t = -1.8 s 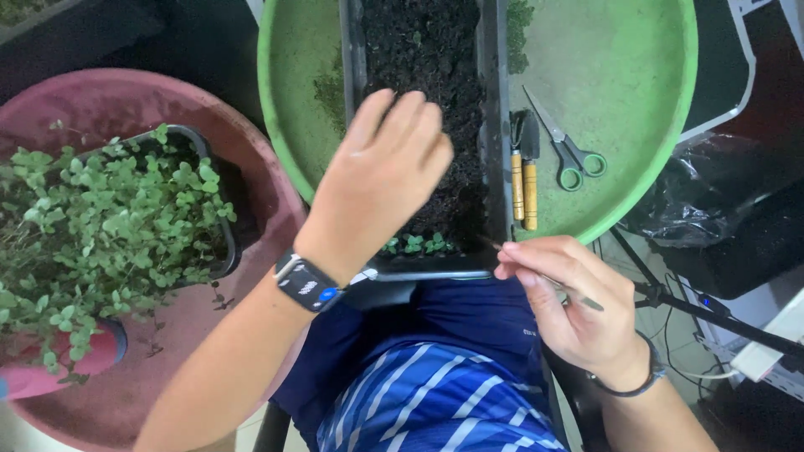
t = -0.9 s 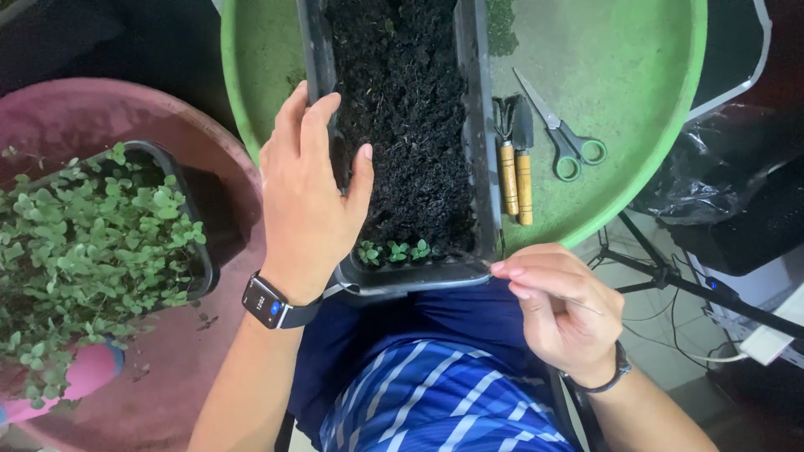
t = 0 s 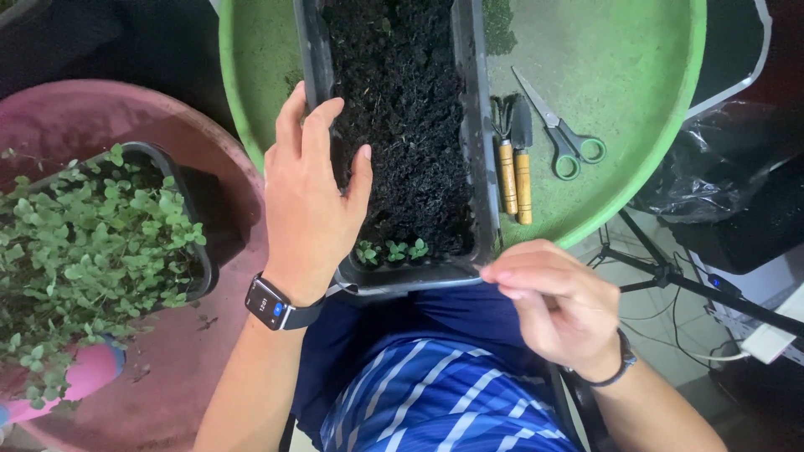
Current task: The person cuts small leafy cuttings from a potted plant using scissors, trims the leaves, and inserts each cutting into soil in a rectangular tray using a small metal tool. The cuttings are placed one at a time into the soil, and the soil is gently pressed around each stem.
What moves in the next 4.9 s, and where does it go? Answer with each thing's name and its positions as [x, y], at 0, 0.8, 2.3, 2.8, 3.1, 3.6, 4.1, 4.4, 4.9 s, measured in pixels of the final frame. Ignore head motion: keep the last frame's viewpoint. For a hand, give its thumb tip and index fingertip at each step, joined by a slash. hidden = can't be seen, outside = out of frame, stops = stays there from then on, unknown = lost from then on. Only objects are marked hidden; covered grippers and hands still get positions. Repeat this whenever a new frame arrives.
thin metal tool: [518, 279] [457, 261] [478, 271] [451, 276] [444, 269] [473, 283] [446, 269] [446, 266] hidden
right hand: [507, 278]/[502, 277] [462, 276]/[459, 270] [446, 283]/[462, 271] [447, 277]/[447, 273] [437, 262]/[436, 265] [461, 268]/[449, 277] [442, 263]/[439, 268] [448, 257]/[442, 264] [424, 262]/[462, 269]

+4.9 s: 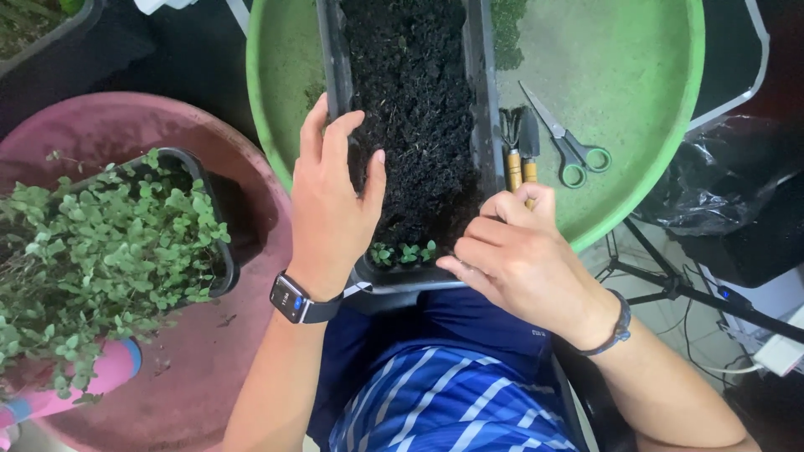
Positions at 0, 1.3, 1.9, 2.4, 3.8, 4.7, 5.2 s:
thin metal tool: hidden [458, 262] [481, 266] [496, 271] [455, 258] [467, 265] [490, 274]
right hand: [438, 259]/[475, 267] [451, 257]/[458, 262] [464, 274]/[481, 275] [485, 269]/[494, 282] [446, 258]/[455, 263] [470, 256]/[462, 268] [468, 276]/[483, 278]

